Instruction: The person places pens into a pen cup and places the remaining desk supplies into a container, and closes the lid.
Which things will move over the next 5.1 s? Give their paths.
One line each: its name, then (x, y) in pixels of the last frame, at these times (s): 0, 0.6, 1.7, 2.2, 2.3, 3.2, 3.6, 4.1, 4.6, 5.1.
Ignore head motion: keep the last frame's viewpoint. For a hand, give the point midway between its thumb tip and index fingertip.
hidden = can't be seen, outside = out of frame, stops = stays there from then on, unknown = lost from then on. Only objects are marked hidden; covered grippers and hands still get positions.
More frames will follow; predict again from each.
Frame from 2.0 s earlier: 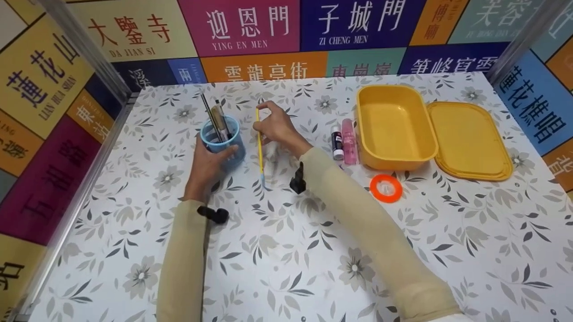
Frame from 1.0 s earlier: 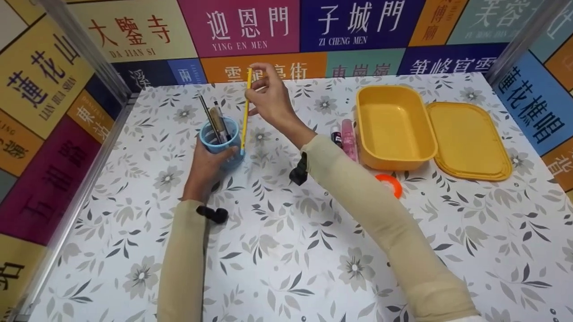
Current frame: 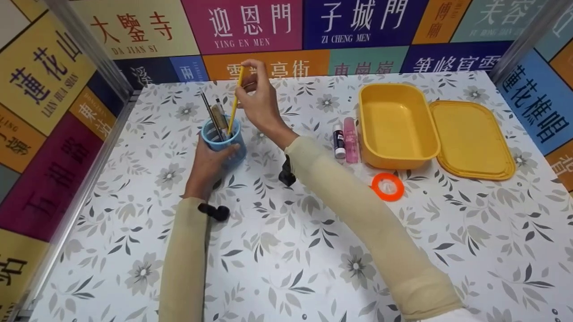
yellow pencil: (235, 105) (234, 118) (237, 124) (233, 121) stops
right hand: (244, 72) (241, 88) (243, 98) (248, 96) (250, 97) (293, 135) (363, 117) (439, 88) (465, 85) (444, 111)

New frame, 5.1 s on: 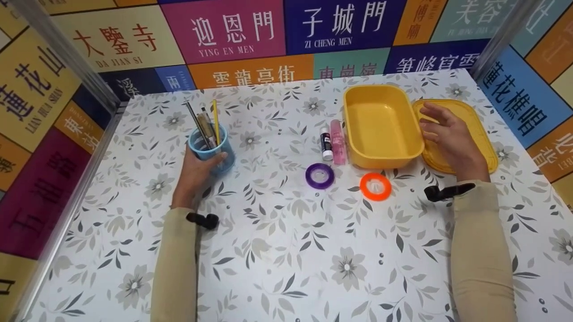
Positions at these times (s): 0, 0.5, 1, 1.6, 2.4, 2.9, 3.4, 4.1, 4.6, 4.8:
left hand: (218, 140) (218, 141) (218, 141) (220, 165) (268, 156) (300, 162) (317, 158) (321, 166) (320, 163) (324, 160)
right hand: (425, 110) (421, 122) stops

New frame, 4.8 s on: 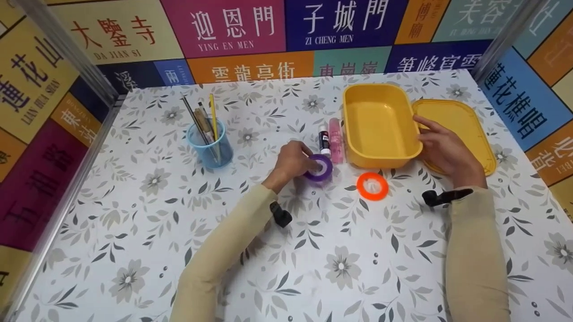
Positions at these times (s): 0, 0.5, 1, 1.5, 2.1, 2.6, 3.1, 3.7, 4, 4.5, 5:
purple tape roll: (318, 167) (341, 156) (361, 140) (377, 142) (377, 142) (375, 149) (372, 154) stops
left hand: (321, 159) (345, 147) (366, 130) (382, 130) (382, 128) (384, 135) (386, 139) (395, 134) (394, 133) (389, 156) (370, 175)

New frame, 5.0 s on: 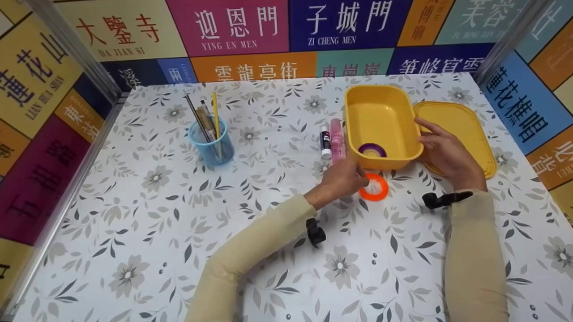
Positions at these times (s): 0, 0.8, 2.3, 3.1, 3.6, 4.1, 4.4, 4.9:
orange tape roll: (372, 187) (374, 188) (370, 193) (370, 192) (367, 188) (371, 176) (375, 164) (378, 145)
left hand: (370, 176) (375, 184) (373, 178) (374, 179) (373, 176) (376, 160) (377, 147) (373, 130)

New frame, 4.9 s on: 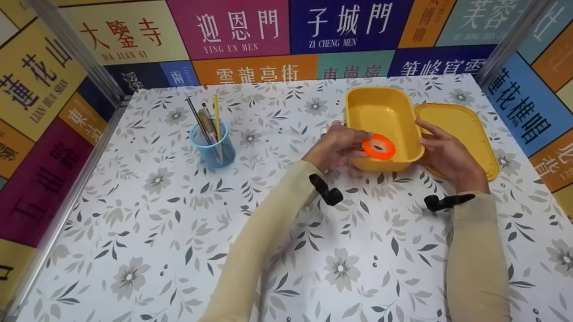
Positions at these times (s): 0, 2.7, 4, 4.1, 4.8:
orange tape roll: (379, 147) (393, 154) stops
left hand: (374, 132) (393, 135) (343, 118) (341, 119) (331, 130)

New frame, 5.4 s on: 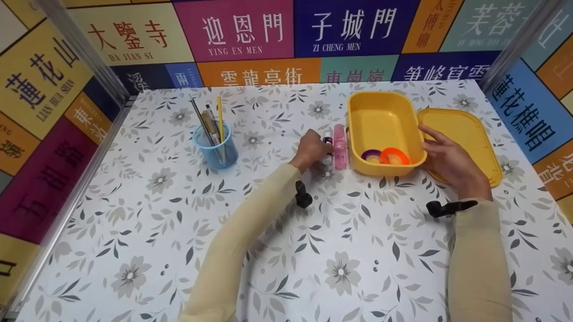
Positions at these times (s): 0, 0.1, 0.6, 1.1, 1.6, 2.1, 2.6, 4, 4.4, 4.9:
black and white glue stick: (327, 148) (326, 148) (320, 149) (332, 134) (351, 123) (366, 120) (379, 124) (404, 144) stops
left hand: (332, 141) (331, 143) (321, 136) (340, 132) (358, 121) (372, 118) (383, 120) (397, 135) (390, 122) (354, 122)

